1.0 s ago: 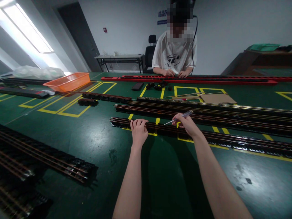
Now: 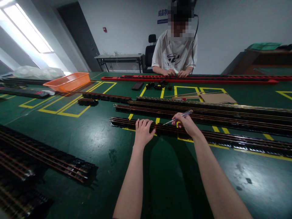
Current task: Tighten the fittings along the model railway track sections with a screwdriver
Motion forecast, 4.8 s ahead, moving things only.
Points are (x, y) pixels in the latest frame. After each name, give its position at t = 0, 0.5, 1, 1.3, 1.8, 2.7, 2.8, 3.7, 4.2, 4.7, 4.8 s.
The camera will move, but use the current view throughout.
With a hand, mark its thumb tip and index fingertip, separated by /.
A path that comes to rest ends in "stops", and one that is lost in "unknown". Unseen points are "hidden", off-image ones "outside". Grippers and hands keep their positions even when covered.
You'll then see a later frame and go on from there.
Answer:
long black track section with copper rails: (204, 136) (201, 136) (198, 135) (198, 136) (198, 135) (198, 135) (198, 135) (195, 134) stops
left hand: (153, 128)/(153, 123) (149, 127)/(154, 123) (148, 127)/(153, 123) (147, 127)/(153, 124) (153, 129)/(155, 123) (154, 128)/(155, 123) (153, 128)/(155, 123) (146, 128)/(154, 124) (155, 130)/(155, 123) stops

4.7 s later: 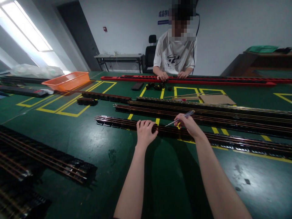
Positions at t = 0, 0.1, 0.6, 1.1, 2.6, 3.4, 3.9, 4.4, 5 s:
long black track section with copper rails: (194, 134) (194, 135) (191, 134) (190, 134) (189, 134) (188, 134) (186, 134) stops
left hand: (156, 129)/(156, 125) (155, 129)/(157, 125) (149, 127)/(156, 124) (149, 127)/(156, 125) (158, 128)/(157, 125) (154, 128)/(159, 125) (151, 127)/(156, 124) stops

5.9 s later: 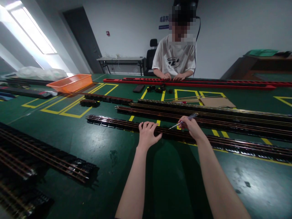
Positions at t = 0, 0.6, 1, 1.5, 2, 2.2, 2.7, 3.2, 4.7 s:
long black track section with copper rails: (186, 136) (186, 136) (185, 135) (183, 135) (182, 135) (183, 135) (182, 135) (181, 135) (178, 134)
left hand: (160, 133)/(158, 125) (157, 130)/(159, 125) (154, 130)/(159, 125) (149, 130)/(156, 123) (158, 132)/(157, 125) (160, 132)/(158, 125) (160, 131)/(159, 126) (157, 130)/(161, 126) (152, 129)/(158, 125)

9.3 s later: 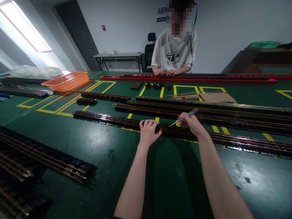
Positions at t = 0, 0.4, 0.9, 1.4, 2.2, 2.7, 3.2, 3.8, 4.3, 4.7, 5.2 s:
long black track section with copper rails: (175, 131) (174, 131) (172, 131) (172, 131) (172, 130) (170, 130) (167, 129) (166, 129) stops
left hand: (159, 129)/(159, 124) (155, 128)/(160, 124) (152, 127)/(159, 124) (154, 129)/(159, 124) (163, 129)/(159, 123) (159, 128)/(160, 123) (154, 127)/(160, 123) (154, 128)/(160, 123) (164, 131)/(161, 123) (163, 129)/(160, 123) (160, 129)/(161, 123)

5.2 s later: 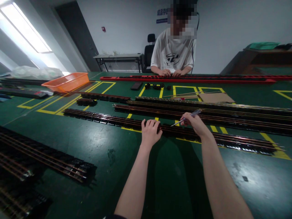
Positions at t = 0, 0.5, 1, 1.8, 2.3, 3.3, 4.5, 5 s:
long black track section with copper rails: (163, 129) (160, 128) (159, 128) (158, 128) (158, 128) (153, 127) (150, 126) (149, 126)
left hand: (159, 129)/(160, 123) (155, 128)/(160, 123) (154, 128)/(160, 123) (164, 130)/(160, 124) (164, 129)/(160, 124) (157, 128)/(161, 123) (153, 129)/(160, 124) (162, 130)/(161, 124)

